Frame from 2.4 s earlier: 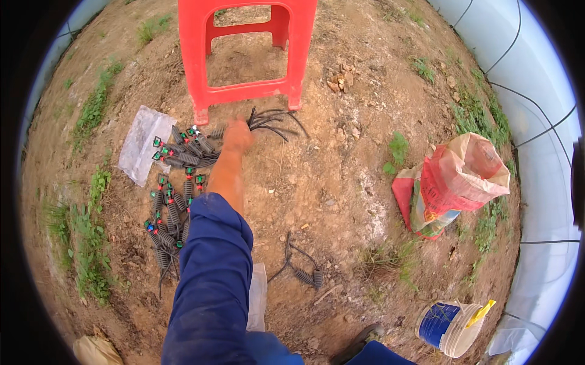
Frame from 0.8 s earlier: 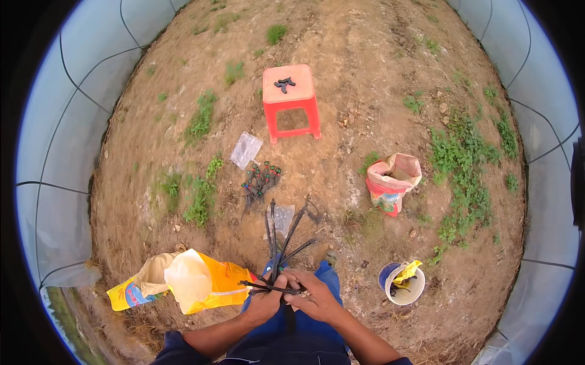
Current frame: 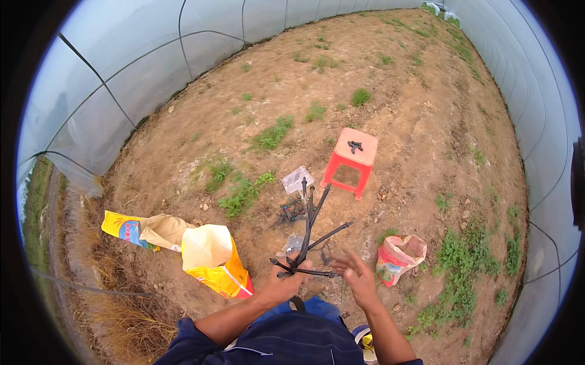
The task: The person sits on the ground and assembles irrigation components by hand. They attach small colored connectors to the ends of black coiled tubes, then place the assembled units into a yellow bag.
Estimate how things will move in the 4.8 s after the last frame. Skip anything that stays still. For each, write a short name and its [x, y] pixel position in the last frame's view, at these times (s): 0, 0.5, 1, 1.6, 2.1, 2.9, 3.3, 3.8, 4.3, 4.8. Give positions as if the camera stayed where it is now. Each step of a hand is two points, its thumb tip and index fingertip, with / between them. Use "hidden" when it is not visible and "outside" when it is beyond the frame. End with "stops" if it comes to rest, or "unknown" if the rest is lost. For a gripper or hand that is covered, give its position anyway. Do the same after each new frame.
bundle of black irrigation tubes: [298, 258] [328, 291] [330, 318] [330, 326] [332, 331] [337, 331] [333, 325] [338, 307] [345, 302] [357, 312]
left hand: [311, 263]/[305, 272] [323, 302]/[321, 296] [336, 337]/[343, 325] [334, 338]/[344, 326] [343, 343]/[341, 335] [343, 350]/[358, 335] [341, 351]/[357, 334] [346, 314]/[346, 304] [335, 322]/[338, 312] [342, 319]/[343, 313]
right hand: [347, 269]/[341, 249] [345, 264]/[324, 264] [362, 307]/[348, 306] [346, 322]/[339, 321] [350, 325]/[347, 306] [349, 345]/[347, 316] [339, 358]/[337, 314] [372, 334]/[379, 302] [336, 317]/[352, 305] [312, 312]/[330, 290]

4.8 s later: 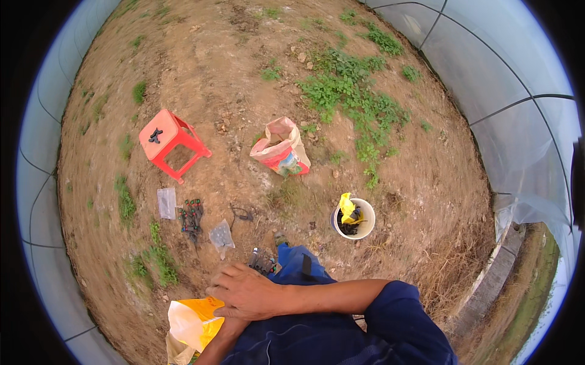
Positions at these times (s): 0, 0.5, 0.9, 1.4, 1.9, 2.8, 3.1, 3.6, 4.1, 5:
bundle of black irrigation tubes: [259, 266] [225, 284] [254, 267] [195, 325] outside [229, 362] outside outside outside outside
tan sack with dark lining: [177, 349] [177, 349] [177, 349] [177, 349] [177, 349] [177, 349] [177, 349] [177, 349] [182, 361] [179, 360]
left hand: [259, 283]/[254, 277] [223, 278]/[217, 269] [267, 273]/[263, 264] [201, 331]/[208, 327] [237, 356]/[242, 357] [227, 362]/[237, 362] outside outside outside outside
right hand: [222, 316]/[208, 288] [246, 308]/[231, 289] [261, 288]/[256, 278] [274, 270]/[268, 263] [284, 272]/[288, 264] [192, 281]/[195, 277] [181, 284]/[183, 280] [168, 333]/[169, 331] [176, 359]/[175, 357] [176, 349]/[178, 345]

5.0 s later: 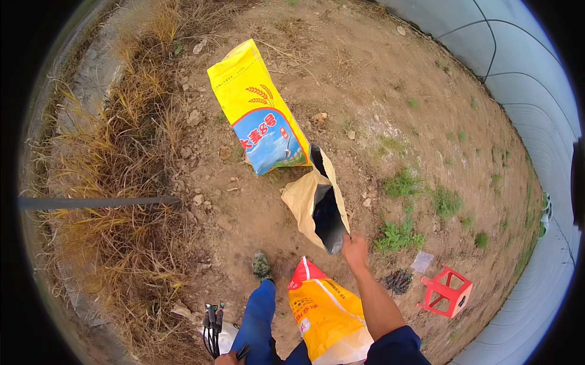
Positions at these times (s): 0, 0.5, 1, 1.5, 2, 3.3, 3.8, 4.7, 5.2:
bundle of black irrigation tubes: [215, 338] [222, 337] [197, 334] [206, 319] [170, 170] [190, 97] [182, 97] [170, 108] [158, 106]
tan sack with dark lining: [317, 203] [321, 202] [327, 226] [314, 217] [320, 221] stops
yellow sack with blue picture: [258, 111] [258, 111] [258, 111] [258, 111] [252, 111] [256, 99] [239, 108] [256, 114] [249, 105]
left hand: [243, 358]/[235, 355] [238, 350]/[226, 345] [230, 351]/[225, 348] [216, 324]/[212, 320] [178, 167]/[181, 179] [194, 100]/[194, 112] [187, 100]/[187, 111] [177, 107]/[174, 122] [167, 105]/[165, 123]
right hand: [345, 233]/[346, 239] [356, 235]/[357, 239] [364, 269]/[365, 276] [324, 182]/[326, 177] [249, 107]/[246, 108] [272, 142]/[273, 140] [270, 162]/[283, 135] [320, 116]/[329, 116] [327, 90]/[334, 110]

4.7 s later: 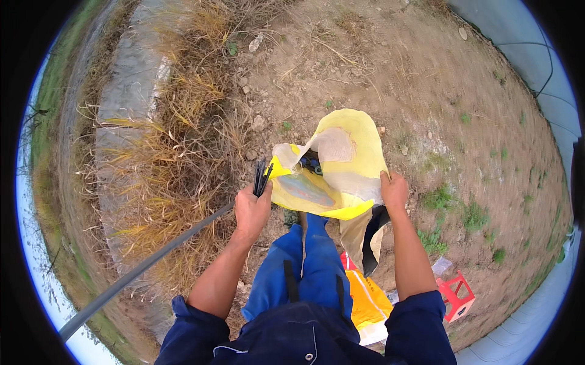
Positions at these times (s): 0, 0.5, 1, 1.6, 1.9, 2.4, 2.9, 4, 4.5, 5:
bundle of black irrigation tubes: [261, 181] [252, 185] [267, 160] [272, 171] [279, 172] [285, 188] [280, 206] [335, 234] [413, 250] [458, 261]
yellow sack with blue picture: [329, 168] [327, 172] [336, 160] [337, 168] [344, 167] [343, 182] [336, 175] [351, 184] hidden hidden
left hand: [269, 183]/[267, 192] [263, 187]/[262, 200] [276, 167]/[271, 178] [280, 176]/[273, 184] [287, 177]/[280, 188] [291, 194]/[286, 199] [284, 216]/[278, 214] [339, 244]/[346, 234] [410, 254]/[407, 254] [455, 265]/[454, 263]
right hand: [381, 174]/[388, 170] [392, 177]/[393, 185] [391, 160]/[394, 171] [387, 175]/[394, 182] [397, 178]/[400, 182] [398, 196]/[401, 195] [383, 249]/[387, 245] [372, 318]/[368, 317] [398, 324]/[394, 322] [417, 322]/[414, 322]

